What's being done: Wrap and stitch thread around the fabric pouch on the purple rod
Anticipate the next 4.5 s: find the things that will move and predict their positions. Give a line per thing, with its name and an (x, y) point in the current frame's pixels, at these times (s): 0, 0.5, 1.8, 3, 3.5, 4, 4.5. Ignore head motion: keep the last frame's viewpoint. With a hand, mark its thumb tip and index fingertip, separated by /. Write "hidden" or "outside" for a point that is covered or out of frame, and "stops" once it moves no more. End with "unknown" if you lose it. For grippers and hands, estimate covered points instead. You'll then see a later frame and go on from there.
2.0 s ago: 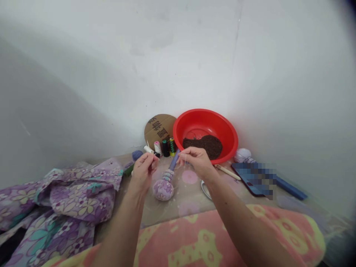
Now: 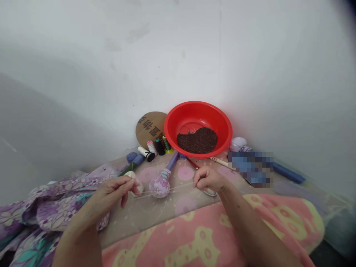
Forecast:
needle with white thread: (132, 171) (130, 161) (171, 181) (167, 174) (175, 173) (173, 179) (168, 177)
left hand: (137, 184)/(138, 192) (137, 167)/(138, 174) (159, 181)/(153, 184) (158, 183)/(149, 186) (158, 183)/(149, 186) (158, 183)/(151, 184) (160, 180)/(151, 181)
right hand: (196, 187)/(194, 187) (182, 176)/(184, 181) (173, 183)/(174, 185) (168, 176)/(171, 180) (178, 176)/(177, 175) (176, 184)/(171, 181) (170, 178)/(174, 181)

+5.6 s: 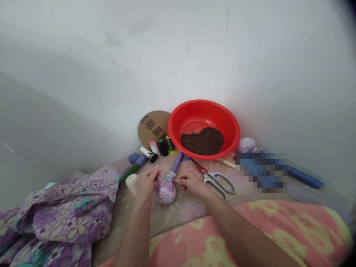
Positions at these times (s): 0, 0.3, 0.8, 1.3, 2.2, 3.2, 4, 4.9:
grey-handled scissors: (210, 179) (210, 179) (210, 179) (207, 178) (202, 180) (190, 188) (186, 188) (211, 179)
needle with white thread: (173, 179) (171, 175) (172, 177) (166, 174) (160, 174) (159, 174) (160, 174) (164, 172)
left hand: (159, 166)/(161, 173) (167, 170)/(170, 173) (171, 180)/(173, 179) (165, 174)/(166, 178) (159, 172)/(160, 175) (159, 173)/(160, 175) (159, 172)/(160, 175) (165, 172)/(164, 173)
right hand: (176, 181)/(177, 183) (175, 179)/(177, 183) (174, 179)/(175, 182) (209, 178)/(202, 164) (204, 185)/(200, 172) (198, 195)/(192, 183) (193, 195)/(188, 184) (215, 180)/(208, 165)

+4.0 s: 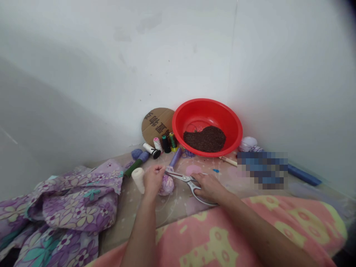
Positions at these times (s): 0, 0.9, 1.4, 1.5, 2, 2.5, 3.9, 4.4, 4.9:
grey-handled scissors: (191, 182) (216, 173) (213, 173) (222, 174) stops
needle with white thread: (165, 168) (170, 167) (175, 174) (176, 174) (178, 175) (178, 176) (177, 169) (178, 162) (182, 161)
left hand: (164, 167)/(164, 170) (171, 166)/(170, 168) (175, 169)/(174, 171) (176, 169)/(175, 172) (178, 170)/(177, 174) (176, 169)/(176, 173) (177, 169)/(175, 176) (151, 167)/(151, 156) (164, 169)/(164, 161)
right hand: (197, 189)/(192, 179) (219, 175)/(211, 161) (213, 174)/(211, 167) (207, 173)/(204, 168) (181, 175)/(183, 179) (255, 194)/(252, 186) (180, 167)/(182, 170) (202, 151)/(205, 156) (189, 161)/(190, 161)

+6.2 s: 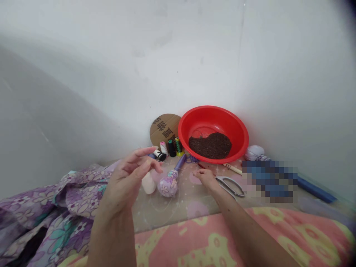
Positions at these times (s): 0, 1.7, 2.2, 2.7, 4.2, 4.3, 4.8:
needle with white thread: (192, 174) hidden hidden hidden (191, 172) (189, 174) (179, 183)
right hand: (193, 173)/(197, 177) (196, 173)/(193, 173) (188, 177)/(189, 182) unknown

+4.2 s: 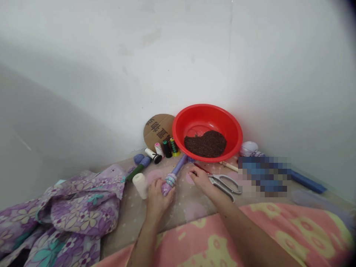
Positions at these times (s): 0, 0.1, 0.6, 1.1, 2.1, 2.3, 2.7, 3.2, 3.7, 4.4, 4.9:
needle with white thread: (187, 173) (186, 175) (175, 186) (171, 189) stops
left hand: (171, 188)/(166, 183) (170, 188)/(165, 183) (167, 190)/(163, 181) (168, 191)/(164, 181) (164, 187)/(164, 183) stops
right hand: (190, 173)/(188, 175) (187, 176)/(187, 180) (177, 187)/(173, 188) (174, 194)/(168, 190) (175, 193)/(170, 188) (175, 192)/(170, 188) (175, 192)/(170, 188) (175, 191)/(170, 188) (174, 190)/(170, 191) (172, 190)/(171, 192) (171, 192)/(168, 183)

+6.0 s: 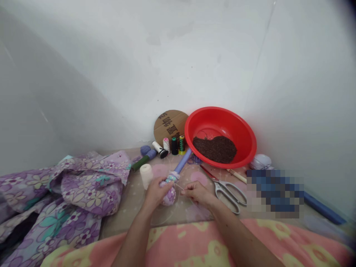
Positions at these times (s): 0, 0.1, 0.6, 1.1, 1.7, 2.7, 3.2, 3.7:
floral fabric pouch on purple rod: (172, 178) (172, 178) (171, 179) (170, 176) (177, 185) (180, 184) stops
needle with white thread: (179, 187) (179, 188) (177, 192) (185, 178) (179, 185) (199, 161) (183, 182) (206, 162)
left hand: (172, 182)/(170, 180) (171, 182)/(171, 181) (172, 184)/(167, 181) (171, 182)/(166, 175) (178, 191)/(178, 185) stops
right hand: (181, 192)/(186, 197) (180, 194)/(186, 199) (181, 198)/(182, 204) (188, 181)/(185, 182) (179, 187)/(178, 187) (202, 164)/(201, 163) (182, 184)/(184, 185) (210, 161)/(209, 161)

